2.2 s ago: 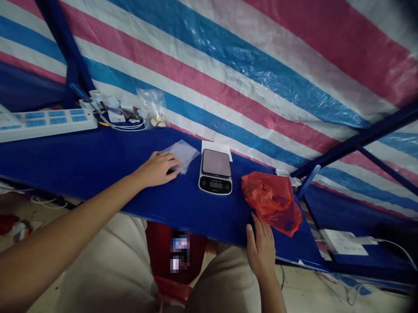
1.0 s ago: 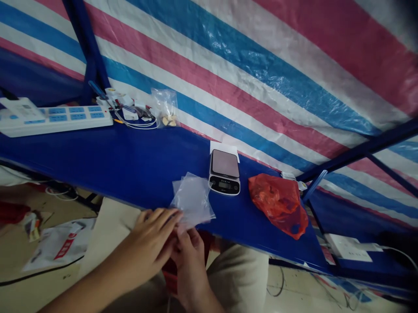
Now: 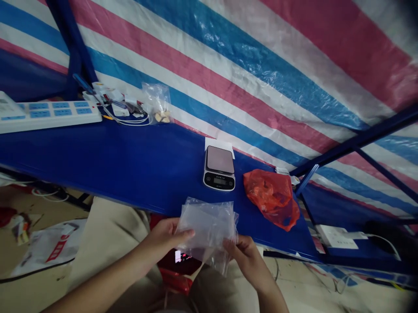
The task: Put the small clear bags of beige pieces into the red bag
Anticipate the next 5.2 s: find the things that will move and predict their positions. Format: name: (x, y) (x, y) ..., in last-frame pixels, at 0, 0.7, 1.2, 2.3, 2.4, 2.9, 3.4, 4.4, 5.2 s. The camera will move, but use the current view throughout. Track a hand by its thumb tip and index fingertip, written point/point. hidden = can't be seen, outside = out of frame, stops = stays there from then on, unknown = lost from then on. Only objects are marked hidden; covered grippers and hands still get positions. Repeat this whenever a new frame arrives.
stack of empty clear bags: (209, 230) (218, 188) (219, 190) (219, 191) (218, 192) (190, 156) stops
small clear zip bag: (157, 103) (157, 103) (157, 103) (157, 103) (157, 103) (157, 103) (162, 104) (250, 189) (316, 252)
small clear zip bag: hidden hidden hidden hidden hidden hidden hidden (168, 98) (208, 111)
left hand: (197, 231)/(197, 229) (207, 185)/(206, 182) (211, 189)/(212, 185) (206, 185)/(207, 181) (207, 184)/(205, 181) (190, 153)/(188, 144) (173, 97)/(163, 78) (250, 142)/(243, 140) (219, 92)/(212, 92)
right hand: (224, 240)/(222, 258) (229, 196)/(228, 193) (227, 195)/(231, 189) (230, 196)/(234, 189) (231, 194)/(234, 188) (208, 186)/(211, 192) (232, 195)/(230, 201) (265, 197)/(259, 193) (312, 269)/(317, 261)

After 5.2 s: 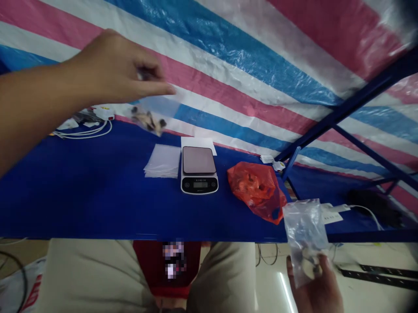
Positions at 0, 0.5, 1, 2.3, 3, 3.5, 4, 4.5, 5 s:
small clear zip bag: (306, 239) (322, 249) (318, 235) (282, 184) (298, 223) (235, 186) (194, 171) (158, 162) (129, 155)
small clear zip bag: (155, 111) (246, 216) (244, 216) (225, 191) (196, 217) (170, 234) (142, 216) (171, 228) (204, 241)
left hand: (167, 84)/(161, 85) (265, 201)/(265, 193) (258, 190)/(258, 190) (250, 171)/(246, 172) (254, 191)/(239, 192) (206, 187)/(201, 201) (157, 171)/(155, 184) unknown
right hand: (304, 261)/(307, 249) (315, 274)/(326, 257) (328, 255)/(321, 241) (289, 161)/(291, 159) (317, 194)/(321, 188) (254, 167)/(253, 162) (226, 166)/(226, 170) (242, 200)/(235, 201) (209, 249)/(203, 224)

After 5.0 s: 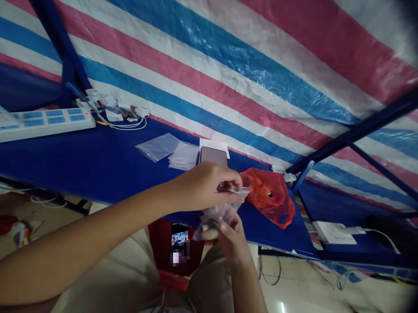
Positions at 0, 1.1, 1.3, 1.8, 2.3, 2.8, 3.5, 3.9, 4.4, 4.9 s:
small clear zip bag: (219, 217) (347, 243) (319, 222) (292, 200) (282, 188) (277, 180) (276, 181) (278, 175) (304, 203) (219, 210)
left hand: (243, 200)/(238, 194) (273, 189)/(280, 187) (274, 172)/(279, 168) (280, 170)/(276, 171) (277, 162)/(271, 163) (271, 167)/(270, 164) (271, 163)/(268, 161) (271, 162)/(268, 161) (271, 173)/(267, 162) (209, 194)/(214, 184)
right hand: (220, 227)/(216, 209) (361, 270)/(342, 252) (335, 243)/(332, 236) (294, 206)/(304, 200) (288, 189)/(291, 184) (277, 173)/(278, 171) (266, 178)/(270, 179) (284, 161)/(288, 164) (330, 199)/(338, 203) (244, 201)/(247, 201)

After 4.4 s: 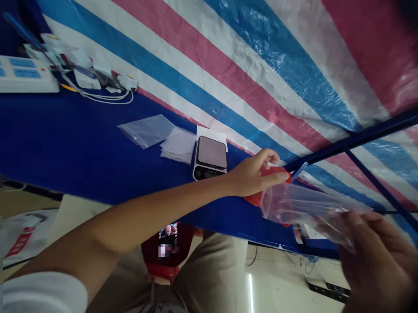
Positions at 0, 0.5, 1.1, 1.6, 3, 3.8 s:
small clear zip bag: (308, 211) (214, 207) (220, 220) (217, 215) (215, 209) (210, 219)
left hand: (282, 178)/(276, 164) (205, 192)/(211, 181) (205, 224)/(213, 205) (208, 220)/(215, 201) (207, 227)/(217, 204) (183, 226)/(194, 226)
right hand: (340, 212)/(345, 215) (242, 201)/(243, 199) (243, 205)/(241, 197) (205, 221)/(219, 200) (217, 216)/(227, 196) (251, 220)/(247, 206)

